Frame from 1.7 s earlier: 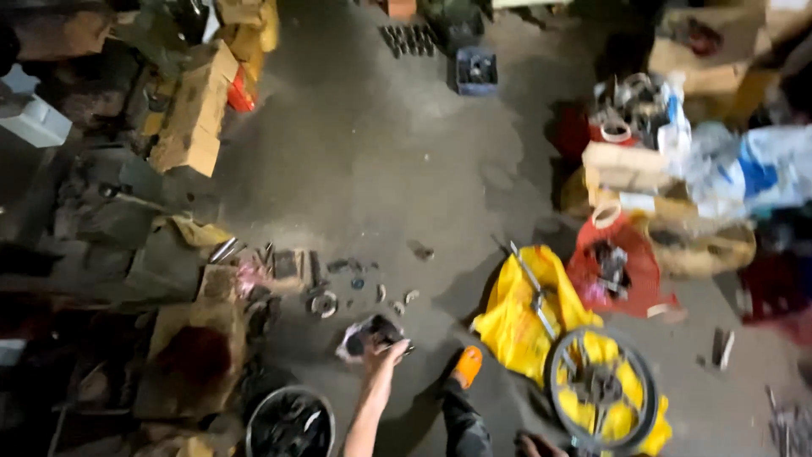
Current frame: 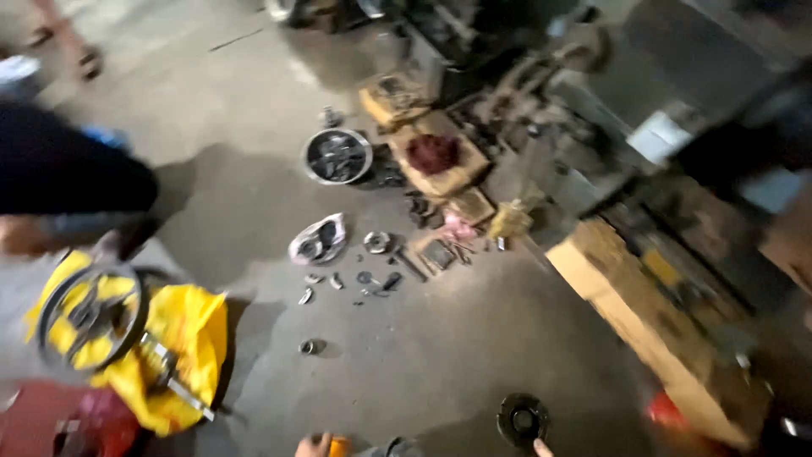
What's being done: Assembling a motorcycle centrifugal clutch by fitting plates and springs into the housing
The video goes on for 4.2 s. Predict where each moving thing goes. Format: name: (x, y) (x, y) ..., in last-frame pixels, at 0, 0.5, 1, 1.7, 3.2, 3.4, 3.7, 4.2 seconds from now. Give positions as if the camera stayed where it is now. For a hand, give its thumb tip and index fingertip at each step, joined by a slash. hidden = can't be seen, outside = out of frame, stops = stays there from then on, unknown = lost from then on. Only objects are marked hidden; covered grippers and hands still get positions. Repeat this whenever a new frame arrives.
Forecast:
dark round clutch housing: hidden hidden (395, 398) (342, 346) (342, 346) (342, 346) (347, 343) (350, 336)
flat-bladed tool with dark handle: (391, 282) (391, 282) (391, 282) (391, 282) (461, 283) (424, 298) (367, 321) (360, 326)

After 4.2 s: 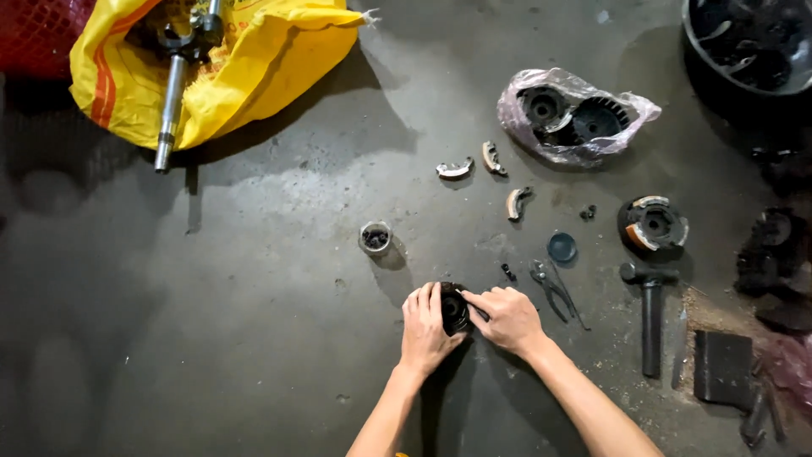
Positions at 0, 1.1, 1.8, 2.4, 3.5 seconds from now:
dark round clutch housing: (450, 310) (449, 345) (454, 340) (464, 333) (466, 344)
flat-bladed tool with dark handle: (477, 308) (479, 324) (494, 360) (465, 374) (478, 361)
left hand: (460, 338)/(438, 284) (448, 324)/(444, 320) (442, 323)/(442, 320) (444, 320)/(447, 312) (447, 362)/(464, 306)
right hand: (470, 305)/(464, 297) (465, 329)/(465, 327) (489, 363)/(486, 350) (475, 369)/(473, 354) (489, 363)/(488, 348)

